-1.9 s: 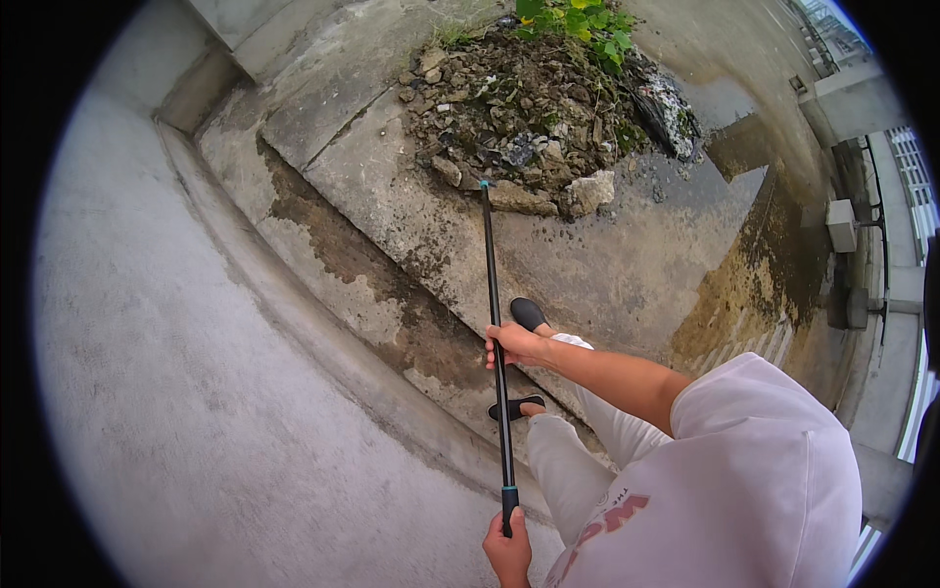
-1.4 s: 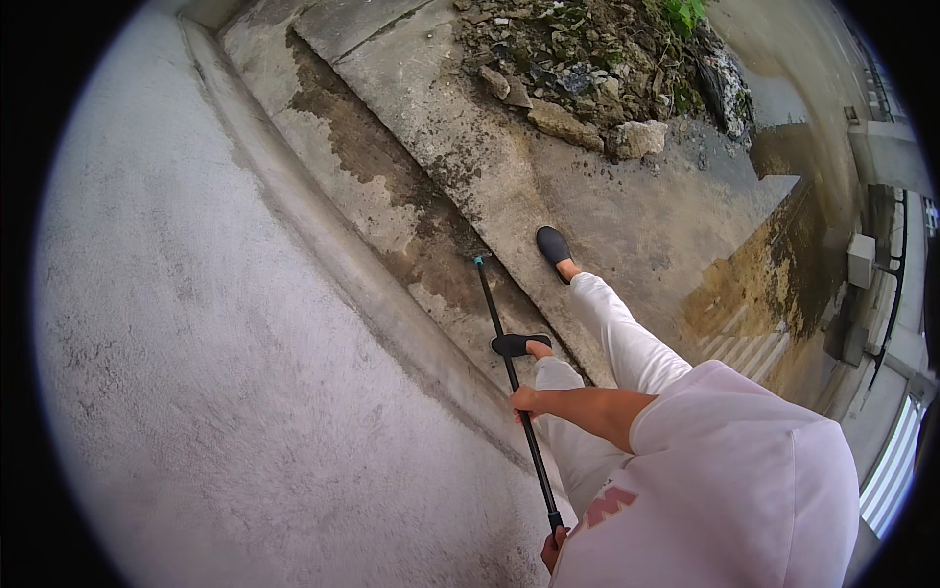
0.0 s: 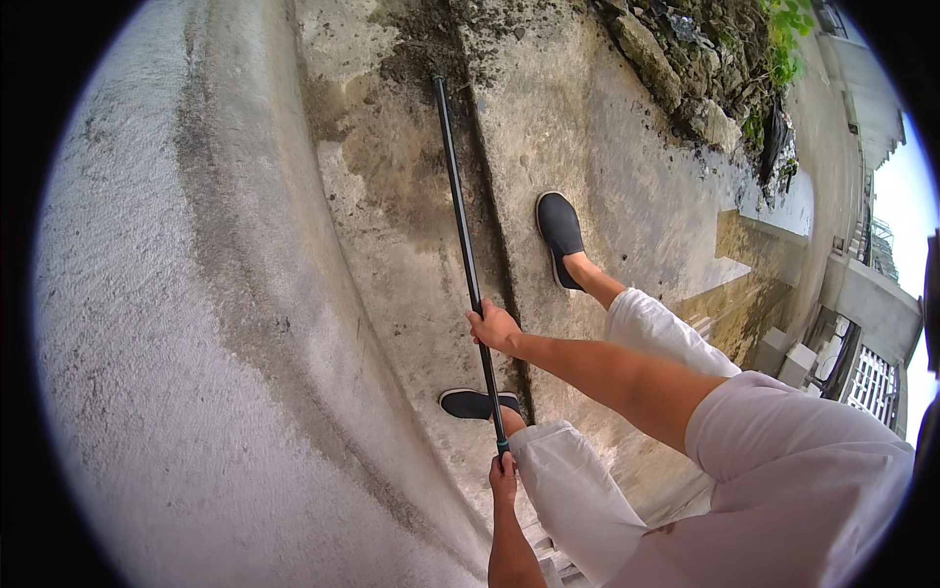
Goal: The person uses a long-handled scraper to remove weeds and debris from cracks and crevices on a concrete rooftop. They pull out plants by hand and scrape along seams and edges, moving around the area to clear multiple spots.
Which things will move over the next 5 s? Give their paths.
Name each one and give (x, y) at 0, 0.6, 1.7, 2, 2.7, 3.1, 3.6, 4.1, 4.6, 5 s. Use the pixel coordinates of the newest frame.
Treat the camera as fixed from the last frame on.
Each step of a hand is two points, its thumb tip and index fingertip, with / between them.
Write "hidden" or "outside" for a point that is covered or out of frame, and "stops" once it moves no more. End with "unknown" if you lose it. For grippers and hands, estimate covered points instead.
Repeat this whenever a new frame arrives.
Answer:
long-handled black scraper with teal trim: (468, 265) (700, 150) (462, 195) (657, 104) (478, 308) (476, 196) (707, 84) (509, 288) (553, 128) (494, 204)
left hand: (506, 454)/(511, 458) (595, 411)/(569, 418) (496, 395)/(500, 401) (550, 364)/(518, 383) (515, 504)/(516, 518) (525, 401)/(523, 405) (577, 345)/(544, 356) (509, 528)/(505, 540) (526, 371)/(508, 396) (490, 485)/(483, 500)
right hand: (466, 313)/(478, 318) (701, 139)/(688, 159) (456, 227)/(462, 237) (656, 114)/(639, 129) (475, 357)/(479, 367) (469, 219)/(474, 231) (709, 92)/(692, 100) (507, 356)/(505, 369) (551, 109)/(539, 127) (489, 241)/(486, 267)

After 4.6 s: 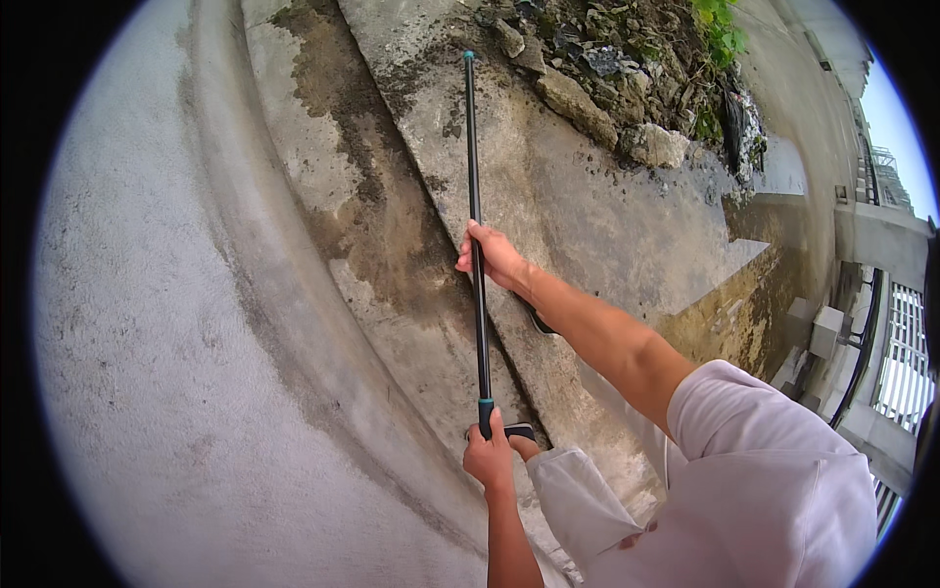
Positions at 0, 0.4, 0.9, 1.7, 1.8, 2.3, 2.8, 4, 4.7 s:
long-handled black scraper with teal trim: (476, 238) (452, 302) (430, 312) (410, 276) (406, 237) (477, 287) (501, 215) (426, 273) (436, 318)
left hand: (495, 414)/(490, 433) (490, 497)/(491, 510) (475, 502)/(479, 517) (445, 467)/(453, 482) (430, 425)/(434, 444) (484, 497)/(480, 515) (501, 393)/(493, 418) (491, 434)/(493, 438) (509, 474)/(514, 483)
right hand: (471, 223)/(467, 239) (448, 334)/(452, 350) (426, 349)/(430, 366) (405, 304)/(408, 319) (399, 247)/(400, 264) (471, 323)/(470, 344) (500, 193)/(493, 211) (424, 291)/(429, 309) (438, 334)/(440, 356)

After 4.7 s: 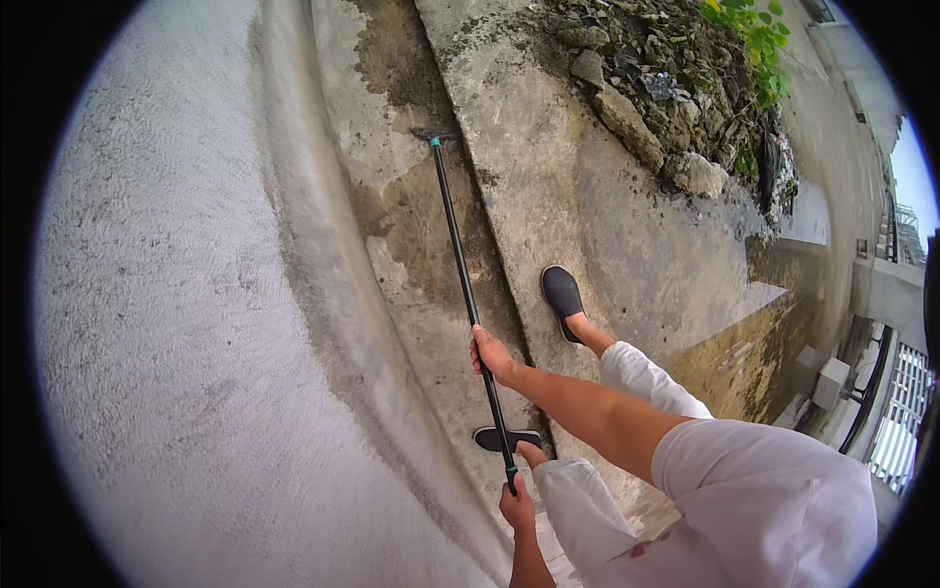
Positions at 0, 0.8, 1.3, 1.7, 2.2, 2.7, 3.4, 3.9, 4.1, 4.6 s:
long-handled black scraper with teal trim: (472, 310) (628, 153) (472, 294) (459, 192) (613, 111) (472, 319) (456, 105) (549, 238) (503, 367) (482, 347)
left hand: (518, 476)/(521, 487) (518, 372)/(499, 385) (523, 468)/(527, 479) (519, 349)/(528, 366) (519, 321)/(496, 336) (531, 495)/(543, 511) (499, 255)/(503, 286) (556, 474)/(542, 485) (559, 554)/(547, 565) (528, 505)/(523, 515)
right hand: (472, 325)/(470, 348) (630, 167)/(607, 192) (478, 310)/(476, 334) (457, 187)/(457, 211) (619, 114)/(595, 137) (479, 340)/(478, 367) (453, 122)/(449, 138) (560, 284)/(546, 313) (510, 424)/(523, 451) (482, 386)/(486, 413)

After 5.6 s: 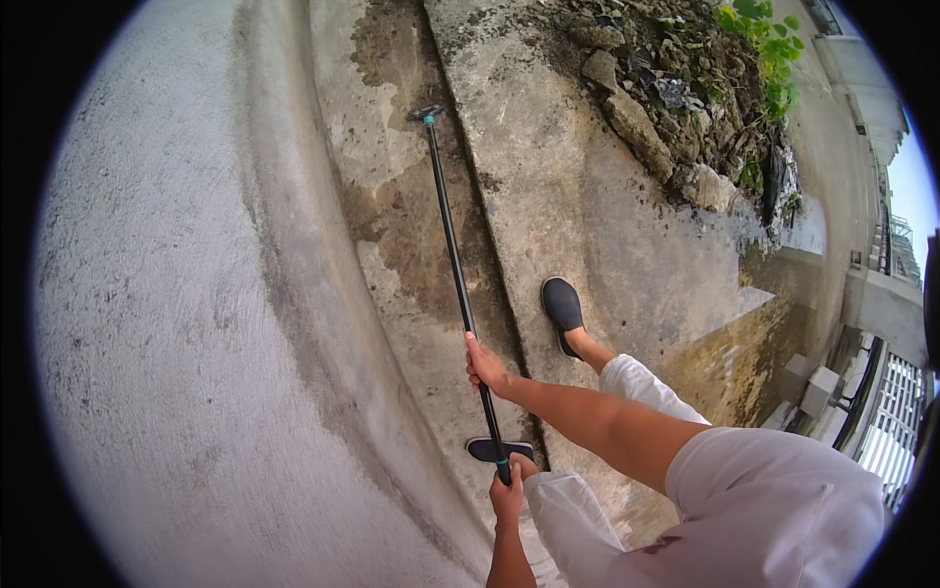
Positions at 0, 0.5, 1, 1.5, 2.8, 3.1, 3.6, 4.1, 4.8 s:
long-handled black scraper with teal trim: (461, 294) (457, 299) (456, 262) (462, 224) (431, 117) (395, 94) (486, 48) (740, 107) (791, 171)
left hand: (516, 468)/(513, 474) (519, 476)/(515, 486) (518, 437)/(518, 445) (529, 396)/(533, 414) (486, 252)/(491, 278) (453, 221)/(459, 246) (440, 264)/(417, 272) (663, 246)/(631, 228) (771, 310)/(727, 311)
right hand: (467, 335)/(469, 365) (464, 345)/(468, 372) (464, 287)/(463, 311) (474, 268)/(472, 288) (694, 393)/(692, 385) (692, 399)/(692, 391) (662, 423)/(660, 415) (705, 452)/(697, 442) (741, 459)/(731, 455)

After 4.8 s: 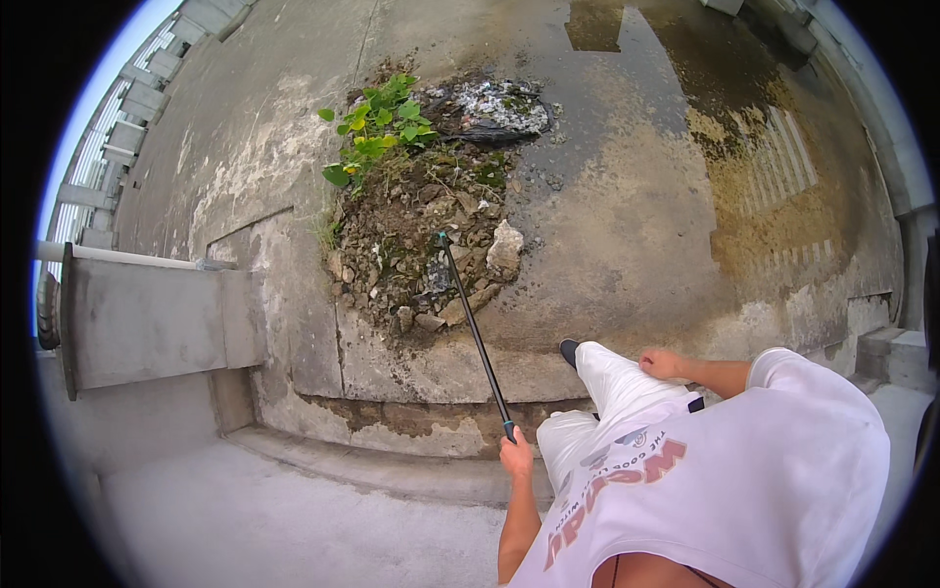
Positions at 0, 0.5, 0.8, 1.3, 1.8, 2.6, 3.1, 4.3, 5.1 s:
long-handled black scraper with teal trim: (474, 332) (488, 338) (473, 326) (716, 291) (820, 409) (880, 364) (890, 329) (866, 316) (880, 307)
left hand: (518, 430)/(515, 443) (469, 439)/(456, 447) (445, 422)/(431, 427) (648, 343)/(635, 340) (815, 317)/(804, 321) (844, 245)/(838, 245) (867, 228)/(863, 229) (890, 255)/(886, 255) (885, 255)/(881, 255)
right hand: (643, 368)/(642, 368) (673, 380)/(668, 384) (648, 423)/(645, 425) (711, 404)/(704, 404) (810, 401)/(808, 406) (874, 372)/(872, 373) (884, 337)/(880, 340) (869, 326)/(865, 329) (875, 309)/(871, 313)

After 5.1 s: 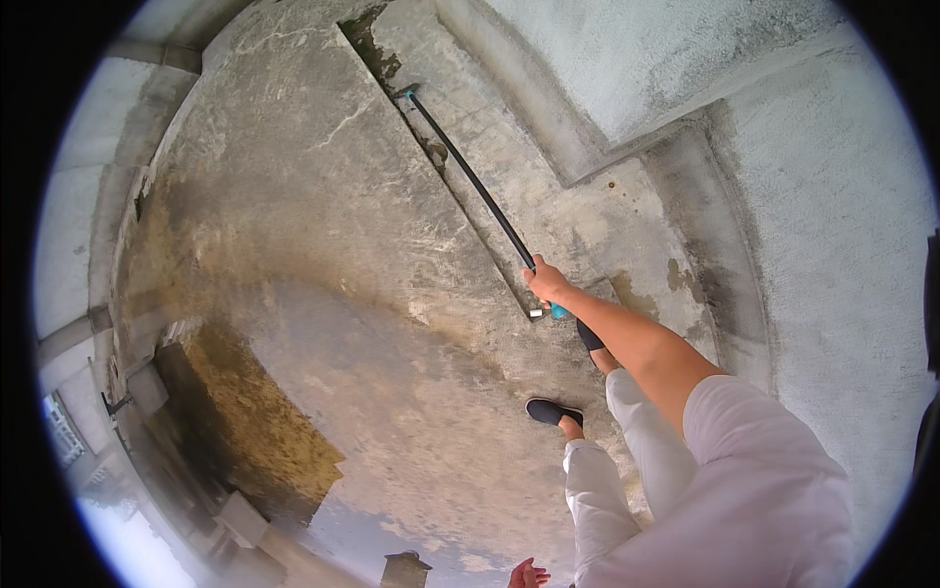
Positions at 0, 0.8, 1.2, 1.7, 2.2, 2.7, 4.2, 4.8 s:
long-handled black scraper with teal trim: (485, 194) (471, 143) (430, 142) (433, 106) (437, 109) (433, 107) (412, 102) (394, 81)
left hand: (526, 569)/(528, 560) (503, 441)/(509, 436) (497, 233)/(512, 247) (517, 193)/(505, 207) (533, 184)/(537, 206) (521, 189)/(526, 203) (474, 167)/(484, 187) (439, 132)/(451, 151)
right hand: (532, 267)/(541, 264) (516, 212)/(525, 222) (452, 173)/(455, 192) (454, 123)/(455, 144) (459, 123)/(466, 142) (451, 126)/(459, 144) (425, 112)/(434, 129) (402, 86)/(410, 101)

